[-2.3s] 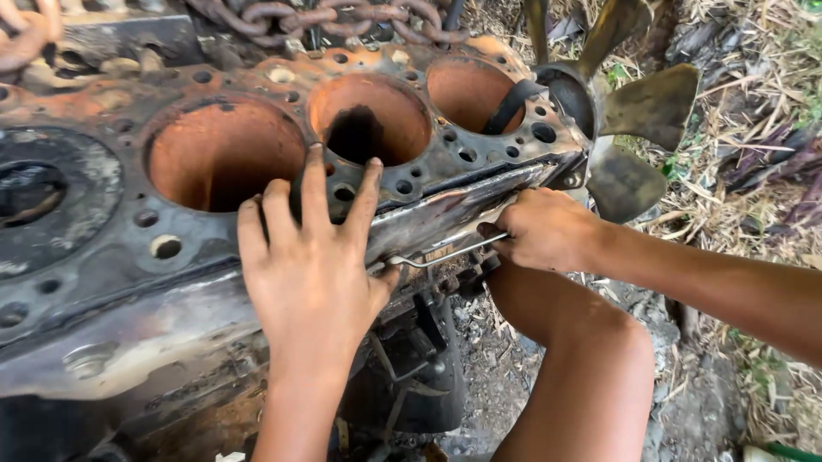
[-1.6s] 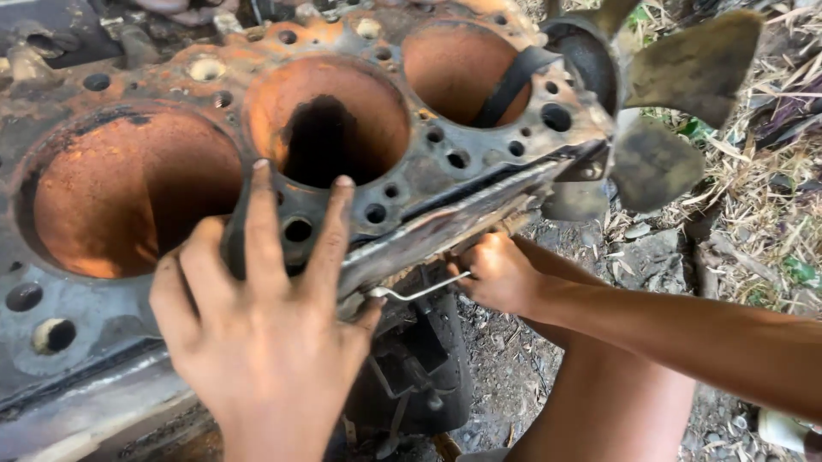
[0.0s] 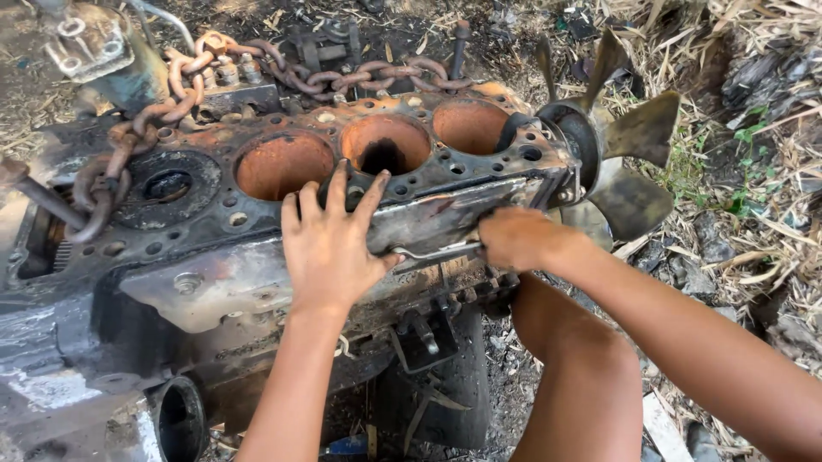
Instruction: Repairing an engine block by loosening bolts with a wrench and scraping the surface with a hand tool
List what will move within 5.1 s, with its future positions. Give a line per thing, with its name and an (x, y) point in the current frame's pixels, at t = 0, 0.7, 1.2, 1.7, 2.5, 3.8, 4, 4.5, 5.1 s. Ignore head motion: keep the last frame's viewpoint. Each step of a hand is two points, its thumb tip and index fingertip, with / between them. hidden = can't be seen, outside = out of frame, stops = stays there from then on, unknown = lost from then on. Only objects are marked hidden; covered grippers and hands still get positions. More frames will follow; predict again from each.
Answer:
silver offset ring wrench: (443, 252) (447, 260) (449, 283) (451, 259) (235, 288) (164, 295) (164, 293) (167, 290) (181, 280)
left hand: (394, 253)/(380, 171) (384, 244)/(378, 169) (378, 238)/(381, 170) (382, 259)/(370, 176) (187, 327)/(125, 277) (168, 318)/(110, 268) (170, 316)/(104, 267) (171, 312)/(106, 274) (167, 312)/(103, 274)
right hand: (495, 251)/(510, 254) (477, 258)/(496, 262) (482, 274)/(486, 268) (470, 265)/(487, 262) (272, 288)/(293, 280) (189, 275)/(230, 249) (196, 275)/(230, 250) (202, 257)/(239, 254) (213, 263)/(238, 251)

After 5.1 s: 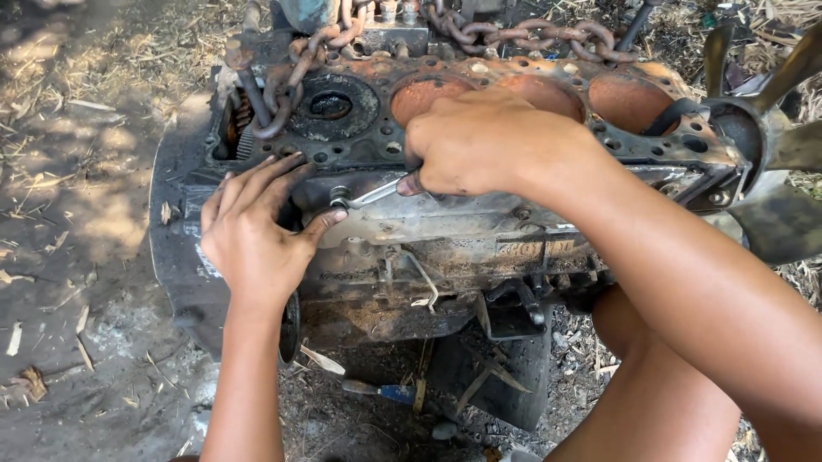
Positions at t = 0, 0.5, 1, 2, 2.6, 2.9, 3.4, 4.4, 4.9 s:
silver offset ring wrench: (380, 191) (393, 204) (388, 206) (467, 370) (428, 338) (424, 337) (410, 339) (405, 333) (411, 321)
left hand: (345, 220)/(309, 167) (347, 207)/(298, 162) (335, 200)/(305, 164) (422, 356)/(428, 331) (430, 347)/(427, 344) (427, 335)/(426, 332) (426, 334)/(435, 316) (422, 323)/(427, 310) (422, 323)/(437, 301)
right hand: (418, 181)/(433, 178) (440, 205)/(458, 221) (400, 213)/(448, 216) (489, 406)/(477, 381) (450, 431)/(444, 416) (448, 430)/(447, 418) (441, 426)/(446, 424) stops

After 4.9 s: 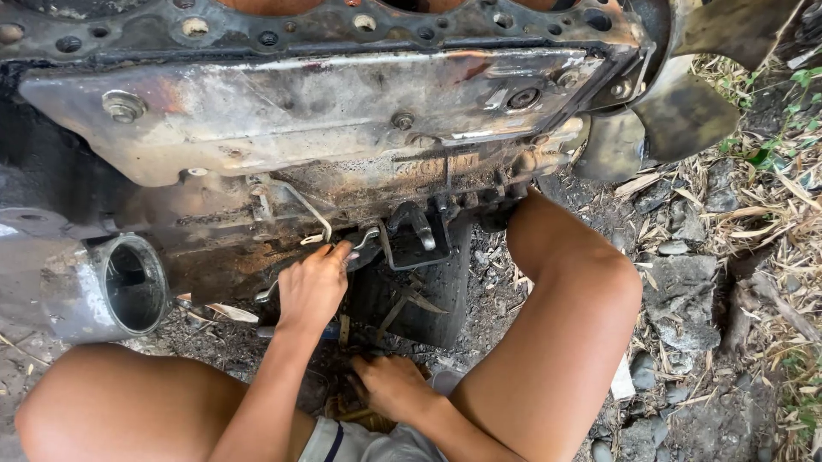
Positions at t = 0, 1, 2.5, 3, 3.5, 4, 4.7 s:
silver offset ring wrench: (316, 267) (336, 326) (333, 275) (332, 266) stops
left hand: (329, 268)/(345, 242) (319, 272)/(372, 302) (351, 266)/(343, 267) (343, 262)/(336, 250) (338, 262)/(336, 246) (344, 263)/(341, 243) (344, 262)/(344, 242)
right hand: (357, 378)/(365, 370) (385, 341)/(373, 324) (376, 342)/(383, 313) (372, 344)/(381, 313) (373, 345)/(377, 318) (366, 349)/(368, 327) (356, 339)/(373, 314)

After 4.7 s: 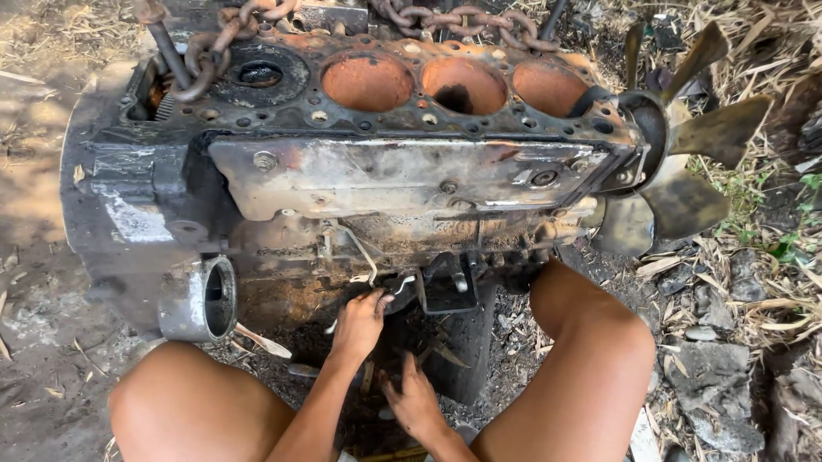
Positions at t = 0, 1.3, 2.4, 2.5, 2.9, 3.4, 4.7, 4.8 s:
silver offset ring wrench: (371, 305) (401, 327) (370, 417) (369, 413) (361, 421) (365, 415) stops
blue-bladed hand scraper: (311, 372) (311, 372) (331, 367) (330, 366) (329, 376) (349, 352) (362, 353) (364, 359)
left hand: (380, 307)/(381, 290) (407, 331)/(405, 326) (332, 374)/(327, 364) (329, 376)/(328, 369) (326, 373)/(325, 365) (360, 387)/(355, 383) (203, 324)/(116, 273) (200, 321)/(117, 270)
right hand: (385, 378)/(400, 358) (393, 379)/(393, 355) (376, 415)/(382, 406) (374, 409)/(382, 404) (374, 424)/(378, 417) (344, 366)/(351, 360) (362, 372)/(362, 354) (362, 376)/(361, 358)

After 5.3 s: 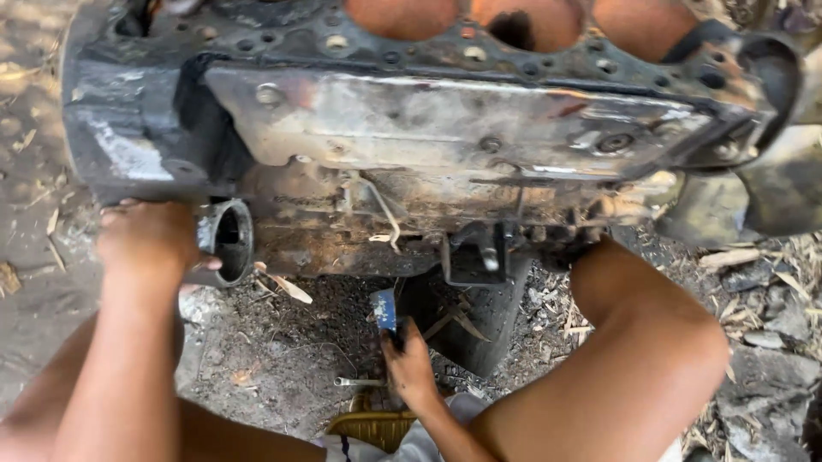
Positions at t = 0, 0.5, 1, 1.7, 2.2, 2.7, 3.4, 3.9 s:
blue-bladed hand scraper: (388, 322) (401, 275) (387, 272) (369, 275) (361, 266) (368, 253) (355, 260) (361, 260)
left hand: (214, 268)/(153, 220) (232, 255)/(168, 258) (233, 232)/(181, 231) (237, 233)/(187, 226) (237, 231)/(188, 220) (208, 217)/(187, 215) (176, 197)/(170, 204) (175, 197)/(171, 203)
right hand: (385, 340)/(388, 322) (404, 291)/(404, 297) (395, 288)/(390, 289) (381, 291)/(377, 290) (370, 277)/(363, 275) (359, 270)/(367, 277) (348, 279)/(355, 283) (355, 278)/(361, 285)

